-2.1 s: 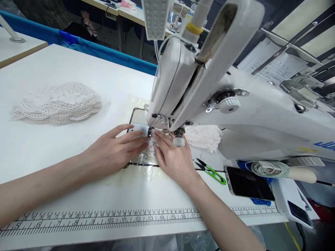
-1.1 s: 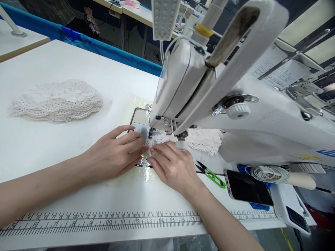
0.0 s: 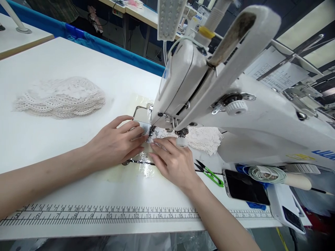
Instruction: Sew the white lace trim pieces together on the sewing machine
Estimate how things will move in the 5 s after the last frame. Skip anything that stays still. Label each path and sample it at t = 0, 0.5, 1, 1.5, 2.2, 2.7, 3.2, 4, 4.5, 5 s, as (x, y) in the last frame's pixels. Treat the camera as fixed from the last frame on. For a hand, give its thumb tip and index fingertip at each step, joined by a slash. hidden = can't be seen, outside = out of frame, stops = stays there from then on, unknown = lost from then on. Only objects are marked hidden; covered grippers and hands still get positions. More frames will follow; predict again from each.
white lace trim piece: (156, 136) (156, 135) (155, 134) (153, 134) (116, 168) (29, 191) (27, 62) (42, 81) hidden hidden
white lace trim piece: hidden hidden hidden hidden hidden hidden hidden hidden (193, 131) (214, 137)
left hand: (144, 143)/(145, 139) (144, 140)/(145, 134) (145, 140)/(146, 131) (143, 139)/(146, 130) (139, 159)/(135, 158) (31, 156)/(20, 163) outside/(19, 66) unknown
right hand: (151, 151)/(150, 145) (149, 152)/(149, 142) (154, 146)/(154, 139) (163, 140)/(158, 133) (141, 179)/(135, 155) (51, 175)/(73, 178) (67, 79)/(66, 80) (118, 151)/(102, 151) (189, 137)/(186, 134) (185, 134)/(184, 130)

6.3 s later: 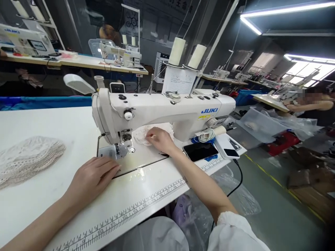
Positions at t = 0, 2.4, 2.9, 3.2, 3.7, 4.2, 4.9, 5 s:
white lace trim piece: (151, 134) (126, 188) (114, 192) (114, 192) (113, 191) (113, 189) (111, 189) (111, 189)
right hand: (147, 138)/(146, 139) (134, 175)/(126, 167) (118, 177)/(117, 178) unknown

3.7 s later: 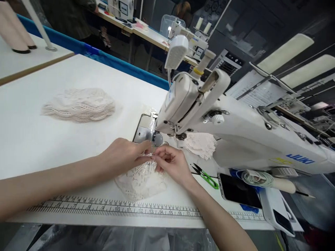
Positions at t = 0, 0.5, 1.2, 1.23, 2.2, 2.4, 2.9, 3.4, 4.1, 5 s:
white lace trim piece: (141, 178) (144, 178) (143, 177) (143, 177) (143, 180) (143, 180) (143, 194) (149, 172) (152, 163) (155, 159)
left hand: (150, 154)/(143, 156) (141, 154)/(143, 159) (138, 157)/(144, 162) (138, 157)/(143, 162) (145, 158)/(153, 158) (146, 160)/(148, 161) (147, 167)/(145, 176) (144, 158)/(148, 158) (150, 157)/(155, 147) (153, 154)/(156, 143)
right hand: (150, 156)/(153, 156) (155, 161)/(151, 158) (155, 161)/(154, 160) (155, 161)/(154, 160) (154, 167)/(154, 174) (154, 169)/(155, 177) (151, 168)/(151, 173) (151, 148)/(148, 151) (157, 150)/(157, 145) (158, 148)/(158, 142)

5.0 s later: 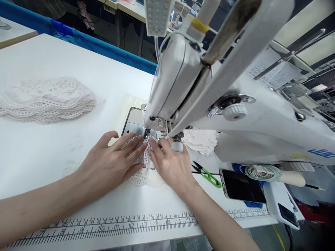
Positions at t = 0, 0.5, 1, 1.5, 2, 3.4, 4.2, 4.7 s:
white lace trim piece: (147, 162) (147, 158) (145, 149) (147, 143) (146, 148) (144, 140) (145, 138) (145, 134)
right hand: (150, 148)/(150, 140) (153, 146)/(152, 138) (154, 162)/(153, 169) (158, 147)/(148, 143) (151, 158)/(144, 159) (154, 145)/(146, 143) (151, 150)/(146, 153) (153, 148)/(146, 149)

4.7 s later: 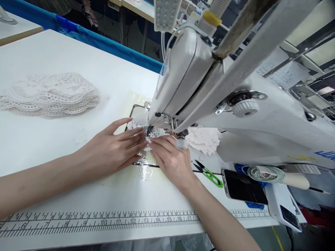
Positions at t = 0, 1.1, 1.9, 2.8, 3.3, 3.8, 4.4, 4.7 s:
white lace trim piece: (148, 132) (145, 125) (142, 121) (144, 154) (148, 152) (149, 150) (148, 144) (148, 144)
left hand: (140, 151)/(152, 145) (141, 150)/(150, 142) (140, 147)/(142, 133) (142, 152)/(146, 142) (144, 156)/(149, 141) (144, 155)/(149, 140) (137, 156)/(143, 154) (135, 156)/(147, 149)
right hand: (156, 146)/(149, 146) (152, 147)/(150, 140) (157, 144)/(151, 138) (163, 150)/(151, 148) (164, 146)/(152, 139) (162, 146)/(153, 137) (145, 162)/(148, 148) (158, 156)/(148, 158)

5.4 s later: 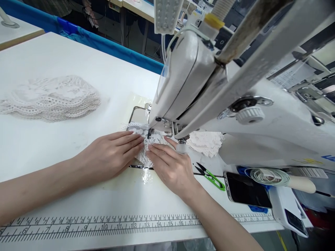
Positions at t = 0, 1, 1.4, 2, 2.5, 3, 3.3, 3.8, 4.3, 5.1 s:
white lace trim piece: (147, 143) (146, 133) (144, 129) (142, 124) (140, 119) (136, 178) (137, 181) (141, 185) (141, 187) (143, 189)
left hand: (136, 153)/(146, 148) (141, 157)/(148, 144) (141, 160)/(148, 147) (144, 157)/(146, 139) (141, 153)/(142, 139) (138, 149)/(131, 142) (137, 144)/(132, 148) (137, 151)/(134, 158) (136, 153)/(135, 161) (138, 159)/(139, 162)
right hand: (155, 155)/(146, 156) (157, 150)/(149, 149) (150, 153)/(149, 147) (151, 149)/(150, 140) (158, 150)/(151, 143) (155, 165)/(148, 180) (157, 167)/(149, 176) (150, 157)/(146, 152) (151, 159)/(146, 155) (149, 161)/(142, 162)

